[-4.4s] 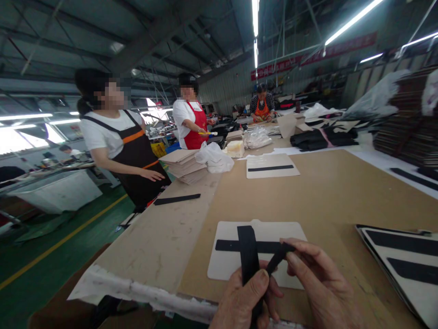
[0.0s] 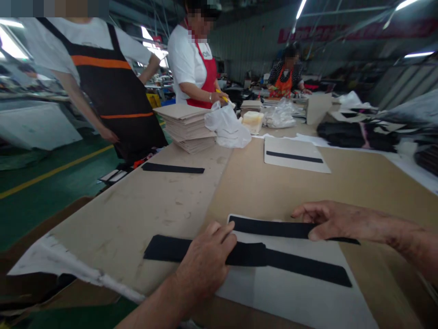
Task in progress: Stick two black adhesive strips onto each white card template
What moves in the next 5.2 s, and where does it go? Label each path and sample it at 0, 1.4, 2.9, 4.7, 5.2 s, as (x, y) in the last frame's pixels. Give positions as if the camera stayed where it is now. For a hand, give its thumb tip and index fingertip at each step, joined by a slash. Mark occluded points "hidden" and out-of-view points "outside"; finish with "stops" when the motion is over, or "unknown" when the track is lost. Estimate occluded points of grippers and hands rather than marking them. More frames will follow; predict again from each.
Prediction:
bunch of black adhesive strips: (204, 251) (200, 250) (196, 236) hidden (218, 212)
white card template with black back: (287, 274) (287, 274) (287, 274) outside (430, 289)
black adhesive strip: (291, 230) (279, 234) (273, 227) hidden hidden
left hand: (222, 256)/(236, 243) (216, 255)/(236, 239) (223, 244)/(232, 226) unknown
right hand: (307, 237)/(291, 222) (328, 240)/(332, 239) (366, 266)/(340, 248) outside unknown

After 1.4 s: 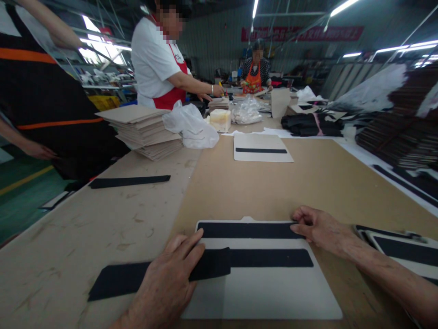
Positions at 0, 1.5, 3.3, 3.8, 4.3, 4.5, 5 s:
bunch of black adhesive strips: (163, 273) (157, 257) hidden (175, 226) (235, 152) (239, 152) (218, 225)
white card template with black back: (257, 269) (257, 269) (424, 274) (373, 245) stops
white card template with black back: (261, 148) (261, 148) (261, 148) (261, 148) (262, 147) (261, 147) (262, 210)
left hand: (183, 273)/(205, 248) (192, 258)/(202, 234) unknown
right hand: (292, 227)/(296, 225) (321, 245)/(302, 233) outside unknown

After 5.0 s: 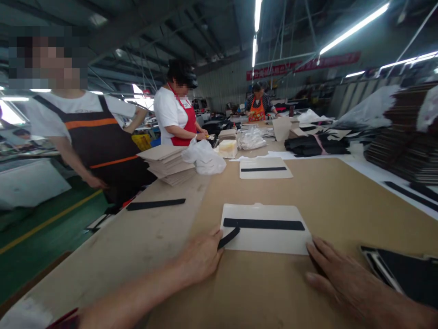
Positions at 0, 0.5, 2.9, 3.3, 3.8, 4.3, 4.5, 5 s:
bunch of black adhesive strips: (223, 241) outside outside (191, 295) stops
white card template with black back: (264, 228) (261, 297) stops
left hand: (222, 248)/(228, 232) (224, 321)/outside outside/(152, 310) (207, 290)/(213, 282) (205, 289)/(212, 284) (206, 291)/(213, 267) stops

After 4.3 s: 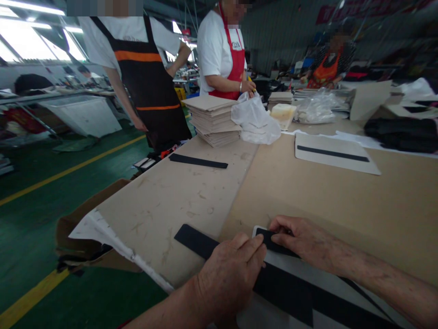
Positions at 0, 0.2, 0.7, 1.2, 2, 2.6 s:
bunch of black adhesive strips: (241, 271) (241, 272) (240, 268) (230, 259) (226, 254) (227, 253)
black adhesive strip: (320, 262) (320, 263) (320, 263) (328, 261) (316, 258) (310, 255)
left hand: (257, 273)/(266, 250) (257, 273)/(265, 249) (257, 272)/(265, 248) (238, 268)/(263, 245) (233, 264)/(264, 244) (244, 260)/(269, 243)
right hand: (275, 238)/(274, 242) (274, 239)/(274, 241) (273, 238)/(272, 239) (375, 268)/(376, 268) (378, 272)/(386, 277) (398, 292)/(359, 268)

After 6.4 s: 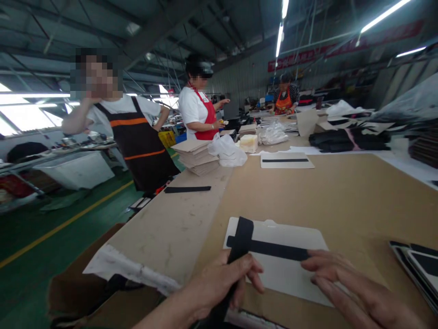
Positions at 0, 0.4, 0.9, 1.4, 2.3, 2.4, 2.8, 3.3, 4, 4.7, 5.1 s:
bunch of black adhesive strips: (233, 270) (267, 263) (269, 274) (269, 264) (277, 265) (277, 265) (268, 271) (186, 246) (216, 249) (218, 249) (212, 247)
black adhesive strip: hidden hidden hidden hidden hidden hidden hidden (334, 236) (266, 225) (267, 228) (268, 228)
left hand: (252, 254)/(259, 272) (283, 255)/(289, 305) (289, 259)/(294, 277) (272, 242)/(287, 260) (275, 240)/(292, 252) (274, 240)/(292, 253) (276, 250)/(285, 255) (212, 241)/(211, 245) (227, 250)/(237, 239) (227, 252)/(235, 239) (221, 251)/(236, 237)

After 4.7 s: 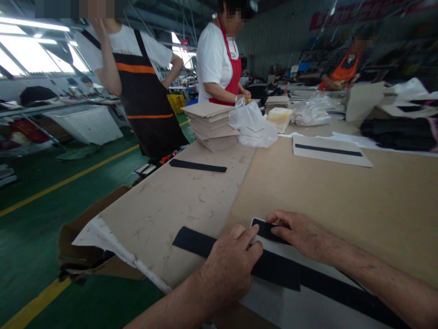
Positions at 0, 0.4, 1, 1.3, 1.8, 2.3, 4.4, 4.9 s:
bunch of black adhesive strips: (235, 258) (228, 252) (220, 247) (220, 247) (221, 247) (230, 232) hidden (287, 271)
left hand: (248, 265)/(260, 248) (239, 261)/(260, 246) (234, 257)/(258, 242) (233, 257)/(258, 242) (235, 256)/(258, 241) (270, 251)/(283, 232) unknown

